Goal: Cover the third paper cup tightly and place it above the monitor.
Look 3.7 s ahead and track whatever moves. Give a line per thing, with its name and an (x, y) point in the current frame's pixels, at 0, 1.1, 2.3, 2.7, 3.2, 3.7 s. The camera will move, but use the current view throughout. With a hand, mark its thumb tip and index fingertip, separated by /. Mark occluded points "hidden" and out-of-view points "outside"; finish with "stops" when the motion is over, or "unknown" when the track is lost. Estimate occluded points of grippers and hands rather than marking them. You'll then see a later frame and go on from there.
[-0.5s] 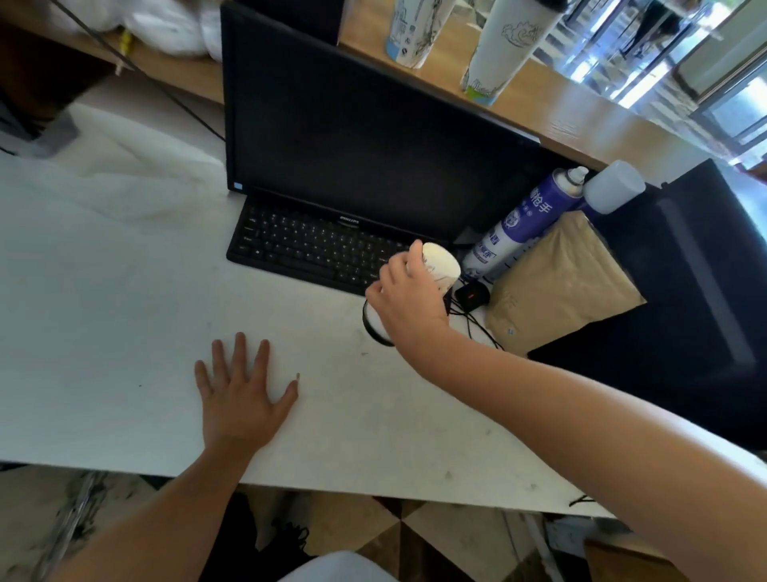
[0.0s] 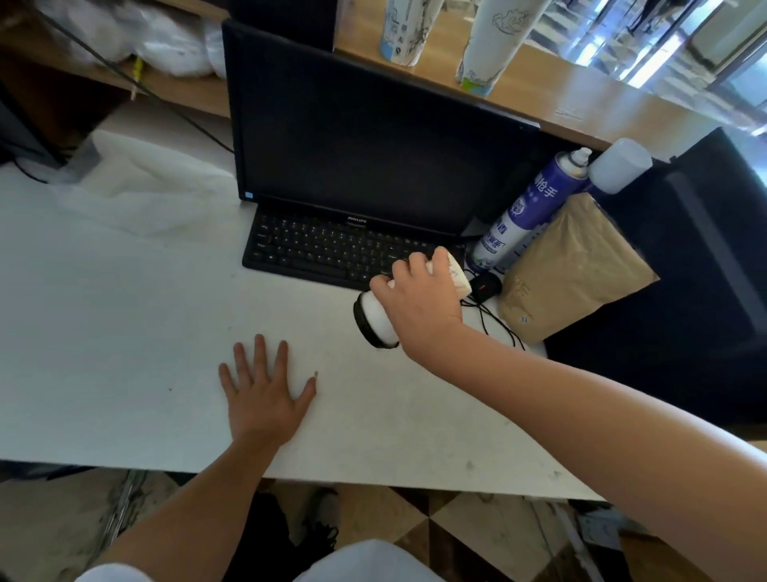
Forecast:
white paper cup with black lid: (410, 300) (447, 327) (439, 251) (566, 112) (620, 27) (591, 50)
left hand: (311, 377)/(277, 341) (442, 370)/(434, 315) (429, 289)/(433, 238) (564, 149)/(562, 93) (608, 68)/(603, 19) (590, 79)/(584, 41)
right hand: (410, 325)/(389, 279) (410, 340)/(457, 301) (418, 273)/(463, 232) (545, 133)/(590, 95) (600, 49)/(650, 6) (578, 64)/(612, 30)

